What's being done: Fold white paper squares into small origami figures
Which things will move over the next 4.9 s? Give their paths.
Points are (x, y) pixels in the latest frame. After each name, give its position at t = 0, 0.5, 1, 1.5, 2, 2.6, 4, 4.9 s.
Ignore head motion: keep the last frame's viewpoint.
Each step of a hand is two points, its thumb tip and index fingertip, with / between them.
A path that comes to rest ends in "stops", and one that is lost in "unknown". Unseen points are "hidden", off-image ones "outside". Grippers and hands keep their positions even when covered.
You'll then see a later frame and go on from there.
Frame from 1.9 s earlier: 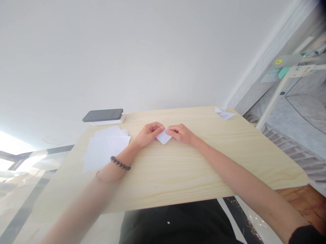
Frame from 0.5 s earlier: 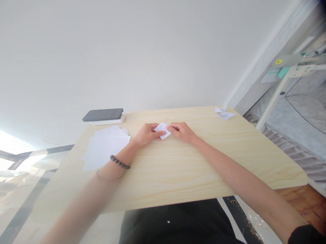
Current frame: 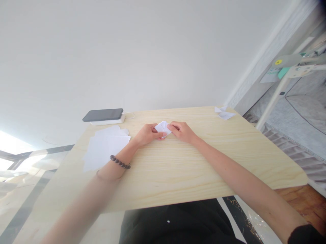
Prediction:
left hand: (166, 134)/(165, 132) (167, 134)/(163, 139) (167, 133)/(164, 135) (166, 132)/(164, 137) (166, 131)/(164, 137) (167, 135)/(163, 137) (165, 136)/(166, 130) (165, 136)/(166, 129)

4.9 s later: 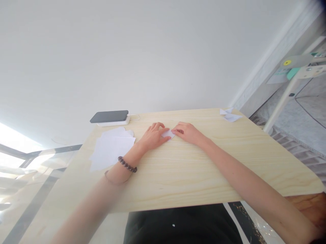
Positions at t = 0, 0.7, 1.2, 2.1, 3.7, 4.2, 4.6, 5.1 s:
left hand: (170, 138)/(170, 130) (170, 137)/(167, 132) (169, 136)/(163, 135) (169, 136)/(168, 127) (170, 136)/(169, 130) (170, 136)/(166, 131) (170, 136)/(163, 133) (170, 137)/(165, 133)

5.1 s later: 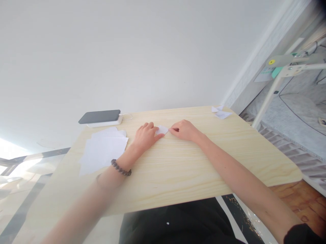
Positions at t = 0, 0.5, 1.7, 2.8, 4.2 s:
left hand: (163, 135)/(158, 132) (163, 135)/(161, 132) (158, 128)/(159, 126) (160, 129)/(159, 130) (162, 130)/(163, 128)
right hand: (173, 130)/(176, 136) (171, 132)/(168, 130) (171, 125)/(168, 126) (168, 127)/(168, 129) (167, 128)/(170, 127)

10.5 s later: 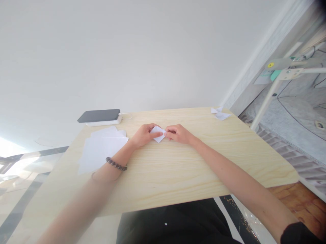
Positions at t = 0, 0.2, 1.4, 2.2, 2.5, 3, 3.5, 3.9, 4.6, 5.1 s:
left hand: (163, 134)/(162, 131) (163, 134)/(162, 131) (161, 130)/(165, 130) (160, 128)/(163, 134) (162, 132)/(162, 134) (161, 130)/(161, 135) (161, 131)/(160, 137) (161, 129)/(163, 130) stops
right hand: (166, 135)/(169, 139) (166, 135)/(169, 139) (167, 130)/(173, 136) (168, 129)/(175, 135) (165, 135)/(174, 140) (165, 136)/(172, 141) (166, 134)/(172, 139) (167, 129)/(171, 135) stops

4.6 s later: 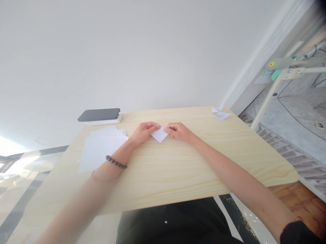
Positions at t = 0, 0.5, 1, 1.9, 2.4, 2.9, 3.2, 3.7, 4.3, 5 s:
folded white paper: (160, 134) (161, 133) (161, 131) (159, 131) (160, 132) (159, 134) (159, 134) (160, 123) (162, 129) (162, 128)
left hand: (160, 127)/(161, 129) (160, 127)/(163, 128) (160, 129)/(163, 128) (160, 130)/(161, 127) (162, 132)/(162, 129) (159, 126)/(156, 134) (159, 126)/(160, 131) (161, 129)/(162, 128) (157, 132)/(161, 131) (159, 130)/(159, 129)
right hand: (166, 130)/(172, 135) (167, 129)/(171, 134) (167, 128)/(172, 134) (166, 130)/(170, 135) (167, 131)/(169, 134) (166, 133)/(171, 137) (166, 133)/(170, 137) (167, 127)/(166, 128) (168, 131)/(165, 131) (167, 129)/(166, 129)

